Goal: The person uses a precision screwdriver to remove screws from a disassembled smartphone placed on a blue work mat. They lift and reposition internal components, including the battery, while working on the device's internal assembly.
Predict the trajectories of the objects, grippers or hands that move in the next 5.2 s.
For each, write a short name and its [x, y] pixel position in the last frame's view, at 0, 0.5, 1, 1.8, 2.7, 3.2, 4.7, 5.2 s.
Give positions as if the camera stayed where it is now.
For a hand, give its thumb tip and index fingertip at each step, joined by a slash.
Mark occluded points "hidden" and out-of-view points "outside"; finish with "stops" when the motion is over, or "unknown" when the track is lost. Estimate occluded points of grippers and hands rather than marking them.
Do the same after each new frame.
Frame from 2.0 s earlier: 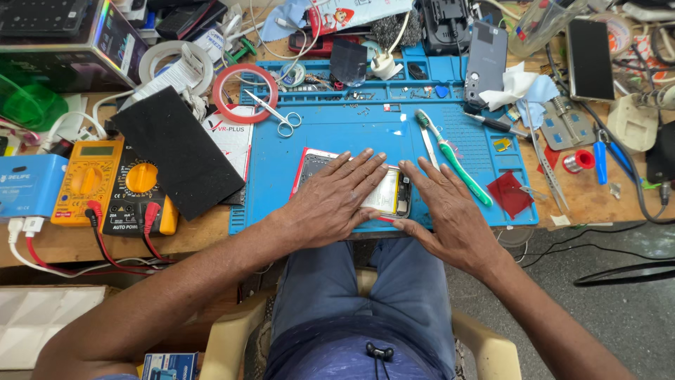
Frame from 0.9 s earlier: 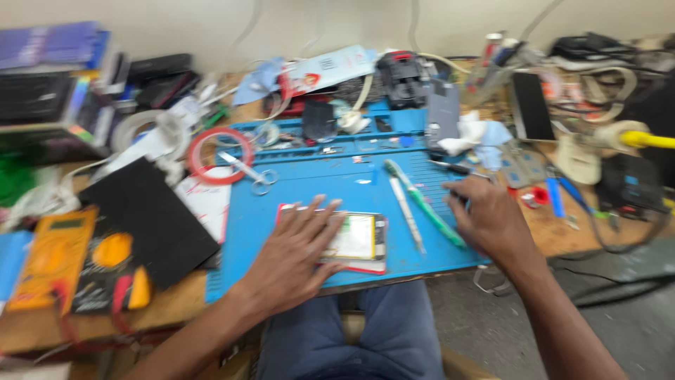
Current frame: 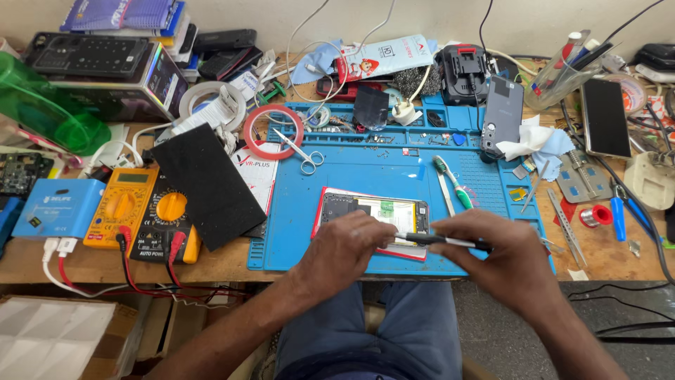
black precision screwdriver: [443, 241] [423, 153] [417, 156] [379, 182] [345, 201] [343, 199] [427, 129] [422, 132]
left hand: [381, 239]/[393, 227] [323, 207]/[330, 192] [337, 246]/[328, 183] [336, 246]/[341, 210] [336, 247]/[342, 211] [334, 245]/[341, 210] [340, 244]/[348, 209] [342, 245]/[351, 208]
right hand: [439, 252]/[436, 226] [409, 160]/[411, 151] [408, 164]/[415, 143] [377, 188]/[411, 141] [363, 210]/[366, 172] [353, 200]/[347, 166] [427, 128]/[452, 93] [422, 131]/[444, 95]

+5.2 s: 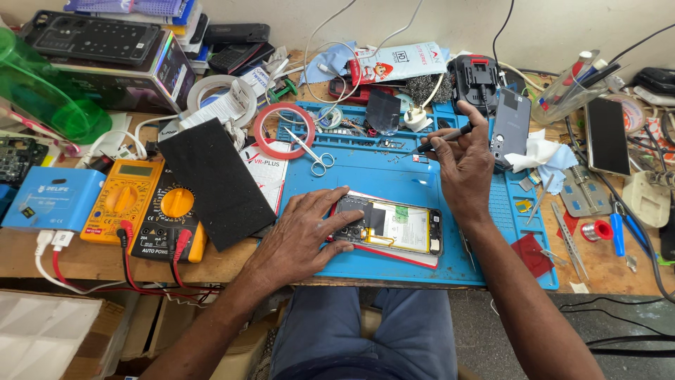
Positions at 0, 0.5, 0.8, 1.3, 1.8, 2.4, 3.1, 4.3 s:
black precision screwdriver: [441, 140] [449, 145] [454, 143] [405, 193] [400, 196] [393, 208] [373, 220] [373, 216]
opened smartphone with exposed battery: [387, 225] [387, 223] [386, 222] [378, 220] stops
left hand: [351, 250]/[361, 213] [349, 250]/[358, 211] [348, 249]/[357, 211] [347, 245]/[355, 205] [348, 245]/[354, 205] [345, 246]/[354, 206] [345, 247]/[352, 206] [347, 244]/[341, 180]
right hand: [435, 138]/[459, 104] [444, 142]/[475, 110] [445, 142]/[478, 112] [398, 188]/[416, 153] [392, 192]/[409, 158] [383, 210]/[399, 172] [367, 232]/[362, 195] [362, 233]/[360, 191]

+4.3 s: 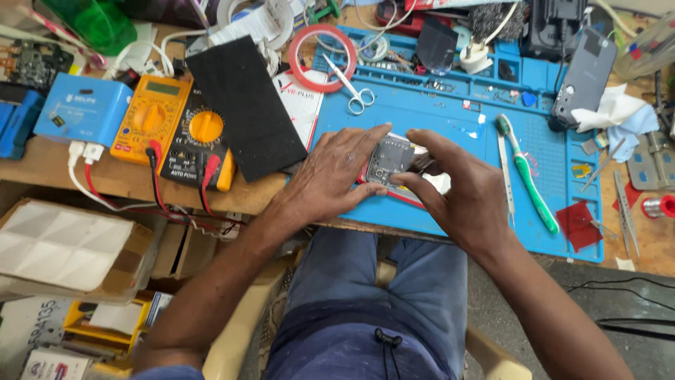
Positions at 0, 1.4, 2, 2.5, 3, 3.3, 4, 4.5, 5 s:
black precision screwdriver: [420, 165] [493, 133] [454, 157] [443, 164] [420, 168] [407, 173] [422, 159] [411, 162] [512, 87]
opened smartphone with exposed battery: [416, 171] [433, 170] [425, 172] [422, 172] [415, 171] [423, 176] [430, 167] [430, 169] [435, 175]
left hand: [382, 193]/[386, 121] [385, 192]/[391, 125] [383, 193]/[389, 125] [383, 193]/[388, 124] [380, 193]/[390, 138] [380, 192]/[391, 139] [385, 189]/[392, 126] [385, 184]/[390, 115] [381, 189]/[387, 126]
right hand: [403, 182]/[411, 134] [481, 136]/[535, 88] [444, 161]/[484, 113] [428, 173]/[462, 126] [397, 175]/[412, 134] [403, 180]/[407, 139] [400, 177]/[408, 134] [406, 175]/[411, 124] [501, 87]/[549, 41]

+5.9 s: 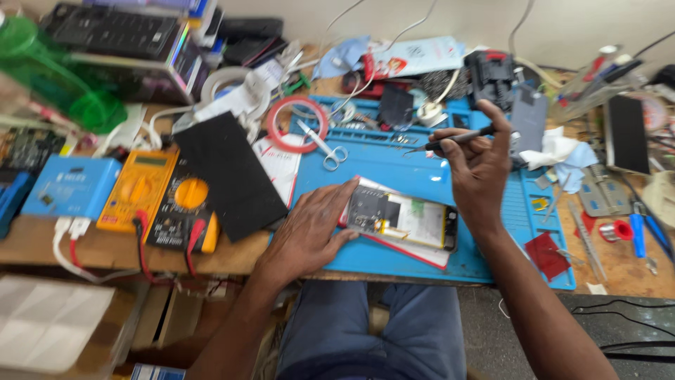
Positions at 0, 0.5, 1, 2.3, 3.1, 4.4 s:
black precision screwdriver: [454, 140] [393, 196] [392, 196] [360, 197] [362, 197] [444, 138]
opened smartphone with exposed battery: [401, 218] [384, 214] [383, 212] [377, 222] [386, 216] [401, 218]
right hand: [444, 142]/[478, 105] [391, 202]/[408, 162] [391, 203]/[407, 165] [350, 208]/[338, 163] [358, 215]/[349, 169] [438, 139]/[463, 101]

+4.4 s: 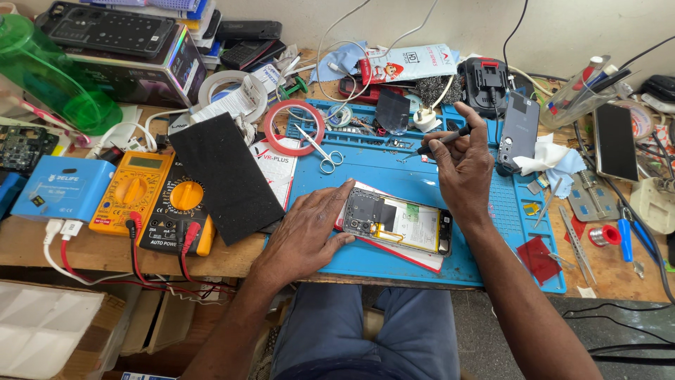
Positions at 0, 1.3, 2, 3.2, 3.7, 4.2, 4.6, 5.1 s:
black precision screwdriver: [439, 142] [398, 182] [398, 182] [384, 195] [381, 192] [373, 198] [369, 201] [444, 144]
opened smartphone with exposed battery: [397, 222] [386, 215] [387, 215] [383, 214] [385, 212] [384, 222] [382, 218] [394, 220]
left hand: [354, 241]/[347, 179] [352, 235]/[349, 181] [353, 235]/[355, 211] [353, 233]/[347, 178] stops
right hand: [433, 143]/[457, 106] [391, 174]/[406, 145] [391, 175]/[407, 145] [376, 204]/[381, 166] [364, 205]/[365, 162] [363, 205]/[356, 162] [363, 207]/[356, 165] [430, 143]/[463, 109]

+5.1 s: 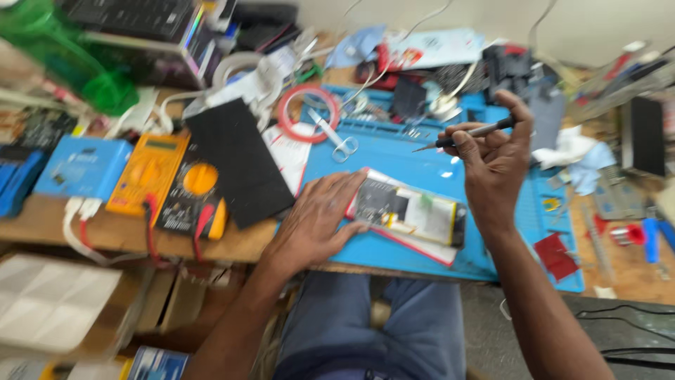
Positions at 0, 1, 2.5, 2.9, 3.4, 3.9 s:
black precision screwdriver: [466, 135] [463, 134] [408, 172] stops
opened smartphone with exposed battery: [409, 213] [413, 214] [398, 206] stops
left hand: [367, 228]/[365, 167] [368, 233]/[364, 171] [363, 224]/[362, 193] [363, 228]/[358, 168] [361, 224]/[361, 191] [363, 225]/[357, 173]
right hand: [451, 134]/[489, 99] [460, 129]/[490, 97] [409, 171]/[426, 133] [406, 174]/[424, 135] stops

